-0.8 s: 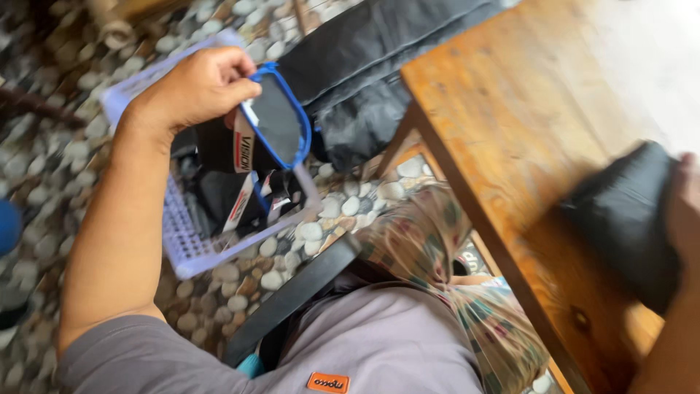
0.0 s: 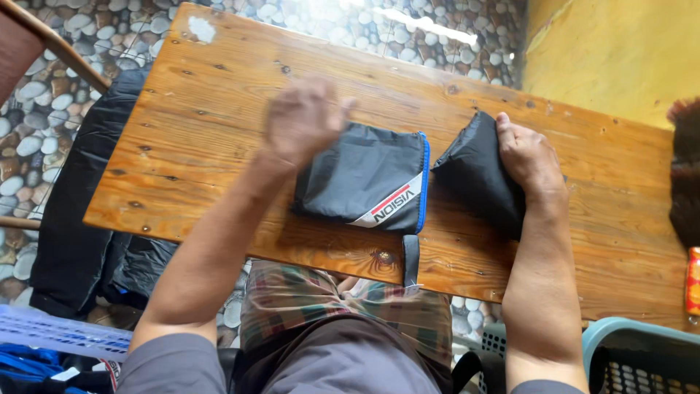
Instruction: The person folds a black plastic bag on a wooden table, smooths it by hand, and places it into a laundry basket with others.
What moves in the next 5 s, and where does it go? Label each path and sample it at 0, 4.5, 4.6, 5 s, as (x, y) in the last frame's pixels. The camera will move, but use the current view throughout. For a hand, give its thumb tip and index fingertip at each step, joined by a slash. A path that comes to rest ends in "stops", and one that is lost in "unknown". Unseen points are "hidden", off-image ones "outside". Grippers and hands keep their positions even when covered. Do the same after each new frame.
black Vision pouch with blue zipper: hidden outside outside (285, 198)
left hand: (353, 109)/(332, 114) outside outside (315, 151)/(327, 131)

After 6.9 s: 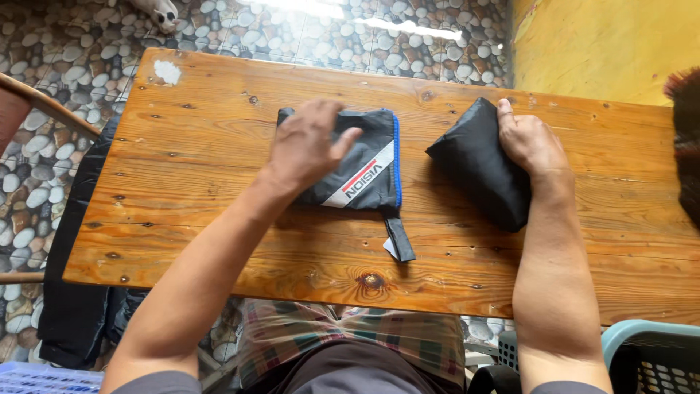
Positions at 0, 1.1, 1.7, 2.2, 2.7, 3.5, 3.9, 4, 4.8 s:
folded black plastic bag: (483, 162) (468, 154) (442, 142) (425, 134) (431, 138) (434, 142) (413, 153) (415, 158) hidden
black Vision pouch with blue zipper: (348, 160) (317, 105) (309, 69) (339, 41) (365, 24) (457, 0) (469, 17) (482, 29) (440, 117)
left hand: (357, 140)/(344, 115) (382, 69)/(374, 53) (392, 64)/(383, 42) (419, 83)/(418, 53) (429, 91)/(431, 62) (408, 80)/(364, 15) (426, 130)/(411, 80) (427, 141)/(413, 89) (414, 176)/(407, 134)
right hand: (503, 104)/(498, 137) (491, 141)/(497, 112) (469, 140)/(493, 107) (431, 145)/(449, 106) (430, 142)/(447, 104) (469, 116)/(500, 80) (460, 141)/(486, 80) (465, 147)/(485, 90) (445, 184)/(451, 150)

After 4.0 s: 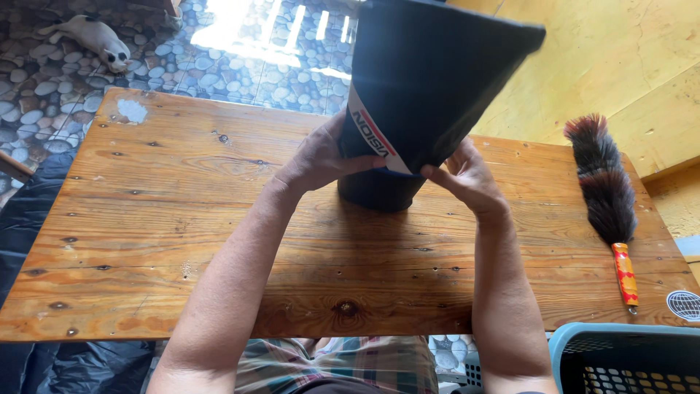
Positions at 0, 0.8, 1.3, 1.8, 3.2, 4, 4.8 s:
black Vision pouch with blue zipper: (427, 85) (396, 155) (392, 158) (392, 161) (336, 116) (400, 170) (383, 202)
left hand: (389, 175)/(373, 131) (378, 207)/(368, 170) (378, 194)/(367, 145) (377, 191)/(365, 154) (335, 127)/(322, 125) (382, 175)/(356, 155) (376, 187)/(379, 173)
right hand: (420, 180)/(432, 133) (404, 213)/(406, 184) (406, 202)/(405, 178) (414, 189)/(414, 164) (361, 181)/(394, 139) (417, 177)/(423, 159) (408, 201)/(421, 161)

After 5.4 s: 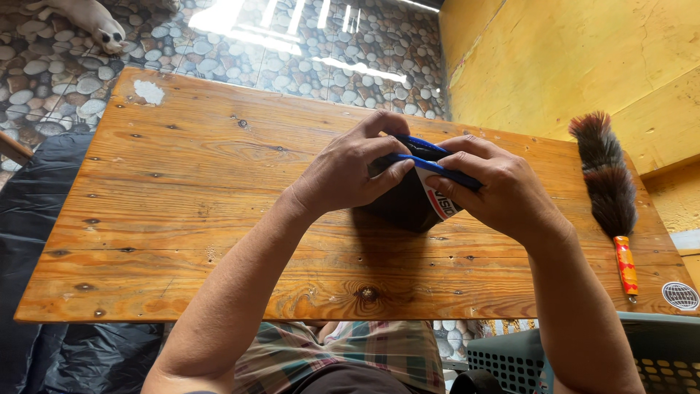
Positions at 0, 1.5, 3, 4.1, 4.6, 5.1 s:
left hand: (410, 172)/(410, 163) (408, 169)/(408, 154) (404, 168)/(399, 155) (411, 159)/(410, 146) (412, 163)/(412, 144) (404, 159)/(408, 154)
right hand: (431, 186)/(435, 175) (428, 178)/(429, 168) (413, 173)/(414, 163) (420, 171)/(422, 145) (423, 168)/(428, 148) (387, 162)/(372, 153)

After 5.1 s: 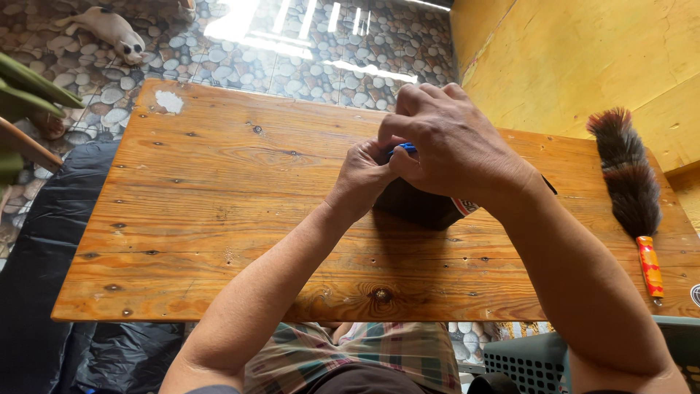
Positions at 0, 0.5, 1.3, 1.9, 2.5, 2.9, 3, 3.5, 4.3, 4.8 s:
black Vision pouch with blue zipper: (422, 199) (425, 200) (418, 201) (422, 177) (418, 183) (428, 188) (427, 189) (422, 195) (422, 208) (422, 207)
left hand: (415, 159)/(418, 154) (416, 167)/(413, 158) (415, 159)/(414, 148) (407, 143)/(411, 126) (419, 167)/(422, 133) (436, 177)/(435, 165) (434, 176)/(431, 166) (431, 178)/(425, 169) (438, 196)/(434, 178) (431, 195)/(419, 184)
right hand: (398, 163)/(382, 155) (390, 170)/(397, 165) (399, 151)/(405, 142) (445, 131)/(427, 123) (451, 187)/(459, 159) (455, 183)/(461, 170) (454, 177)/(458, 170) (445, 180)/(448, 161) (444, 194)/(450, 182) (449, 192)/(453, 184)

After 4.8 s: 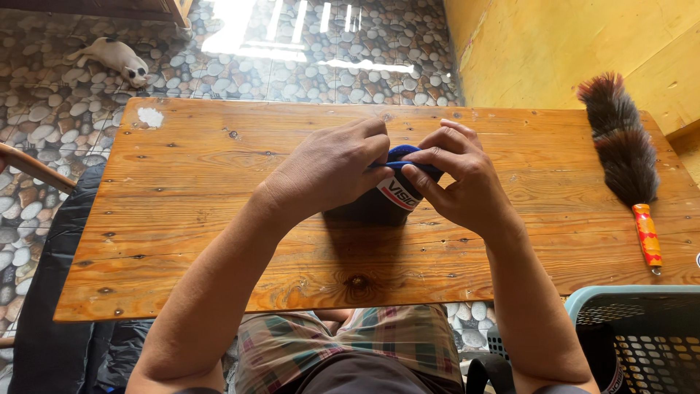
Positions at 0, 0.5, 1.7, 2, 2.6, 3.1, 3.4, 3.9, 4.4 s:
left hand: (387, 181)/(373, 171) (386, 182)/(377, 163) (389, 185)/(377, 166) (386, 183)/(377, 166) (386, 180)/(383, 148) (380, 182)/(370, 166) (380, 180)/(367, 165) (374, 180)/(368, 159) (364, 169)/(363, 156)
right hand: (405, 176)/(408, 168) (404, 173)/(406, 162) (398, 177)/(404, 167) (398, 180)/(404, 136) (394, 174)/(395, 158) (392, 176)/(393, 159) (394, 176)/(395, 159) (389, 176)/(386, 161) (387, 177)/(387, 162)

